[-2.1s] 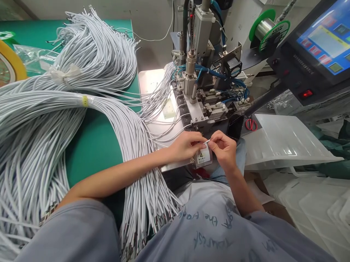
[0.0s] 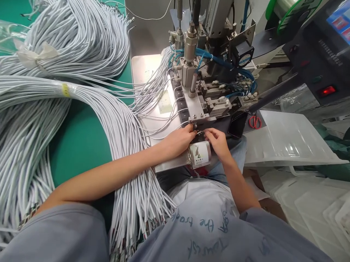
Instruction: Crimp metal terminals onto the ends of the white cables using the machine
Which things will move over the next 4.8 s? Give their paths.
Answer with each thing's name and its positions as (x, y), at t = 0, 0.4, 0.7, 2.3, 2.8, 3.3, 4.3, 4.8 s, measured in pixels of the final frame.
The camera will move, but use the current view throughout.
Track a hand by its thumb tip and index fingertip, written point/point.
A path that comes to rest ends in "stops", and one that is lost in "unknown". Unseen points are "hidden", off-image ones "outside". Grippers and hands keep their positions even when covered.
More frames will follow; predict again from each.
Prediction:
white cable: (196, 132) (196, 132) (197, 131) (187, 131) (170, 125) stops
white cable: hidden hidden hidden hidden (150, 156) (170, 184) (204, 139) (202, 136)
left hand: (190, 137)/(192, 138) (189, 139)/(199, 133) (191, 139)/(197, 134) (181, 137)/(182, 139) unknown
right hand: (205, 132)/(202, 133) (203, 130)/(202, 133) (202, 132)/(202, 134) (154, 166)/(155, 169) (149, 156)/(146, 154) (180, 161)/(186, 167) (205, 139)/(203, 141) (205, 135)/(204, 143)

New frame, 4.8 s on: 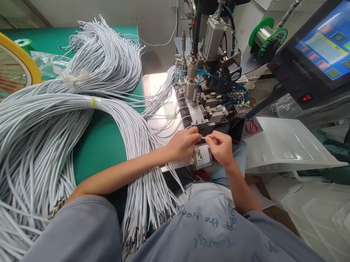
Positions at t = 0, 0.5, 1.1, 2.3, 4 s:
white cable: (203, 138) (201, 135) (199, 135) (192, 132) (174, 138)
left hand: (196, 138)/(201, 141) (193, 141)/(198, 141) (192, 141)/(199, 137) (188, 142)/(187, 146) (157, 88)/(149, 82)
right hand: (205, 137)/(205, 144) (208, 135)/(205, 136) (204, 135)/(203, 137) (204, 134)/(207, 139) (194, 149)/(192, 153)

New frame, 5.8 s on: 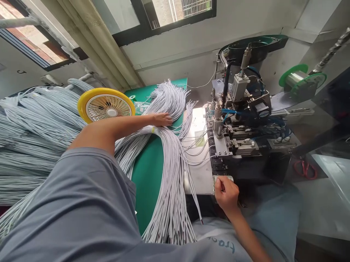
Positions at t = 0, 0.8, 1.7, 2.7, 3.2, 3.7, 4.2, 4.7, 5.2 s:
bunch of white cables with metal terminals: (186, 124) (186, 124) (186, 124) (186, 124) (186, 124) (186, 124) (192, 121) (188, 99) (193, 140)
left hand: (165, 123)/(170, 124) (184, 99)/(183, 101) (180, 114)/(185, 107) unknown

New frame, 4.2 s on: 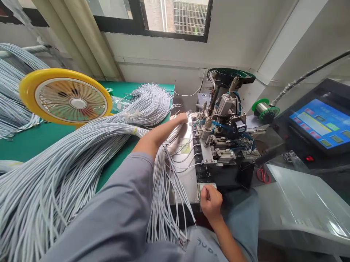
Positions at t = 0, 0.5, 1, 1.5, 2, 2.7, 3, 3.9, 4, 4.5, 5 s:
bunch of white cables with metal terminals: (178, 130) (184, 108) (190, 147) (196, 149) (198, 151) (197, 151) (197, 152) (197, 154) stops
left hand: (191, 120)/(188, 118) (189, 99)/(187, 110) (202, 147)/(191, 153) (207, 152)/(196, 159) (207, 151)/(203, 158) (206, 148)/(197, 157) (206, 148)/(195, 158) (207, 151)/(193, 158) (207, 151)/(193, 159) (207, 147)/(193, 155) (210, 152)/(196, 157)
right hand: (205, 188)/(202, 193) (204, 188)/(201, 194) (228, 170)/(222, 172) (223, 143)/(221, 153) (224, 149)/(224, 156) (224, 145)/(225, 161) (222, 144)/(222, 160) (217, 145)/(216, 157) (217, 145)/(216, 157) (227, 147)/(218, 157) (225, 151)/(223, 164)

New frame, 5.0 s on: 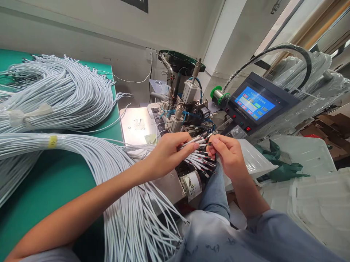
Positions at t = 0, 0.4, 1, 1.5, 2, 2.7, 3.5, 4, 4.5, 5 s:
left hand: (198, 144)/(183, 154) (196, 141)/(180, 153) (197, 146)/(183, 155) (198, 144)/(187, 156) (200, 146)/(185, 153) (199, 146)/(186, 154) (196, 140)/(183, 151) (194, 140)/(181, 151) stops
right hand: (212, 138)/(211, 152) (207, 143)/(201, 152) (205, 141)/(209, 159) (205, 140)/(205, 156) (212, 147)/(210, 160) (212, 142)/(212, 159) (209, 155)/(204, 163) (211, 152)/(210, 165) (211, 148)/(212, 164) (213, 161)/(212, 173)

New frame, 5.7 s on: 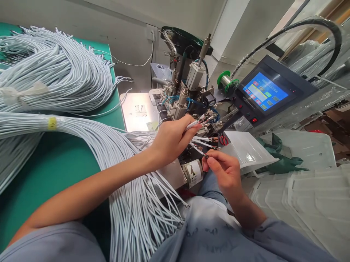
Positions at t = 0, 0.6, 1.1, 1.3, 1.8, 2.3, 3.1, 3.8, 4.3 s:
left hand: (198, 125)/(186, 136) (199, 132)/(192, 134) (202, 129)/(191, 137) (202, 129)/(191, 137) (202, 131)/(193, 134) (200, 126)/(190, 134) (195, 131)/(190, 134) (195, 133)/(189, 136) (198, 137)/(192, 137)
right hand: (208, 159)/(202, 163) (200, 150)/(197, 151) (200, 150)/(196, 151) (201, 150)/(197, 150) (200, 149)/(196, 149) (201, 144)/(196, 148) (199, 145)/(194, 149) (198, 145)/(194, 150) (207, 154)/(201, 155)

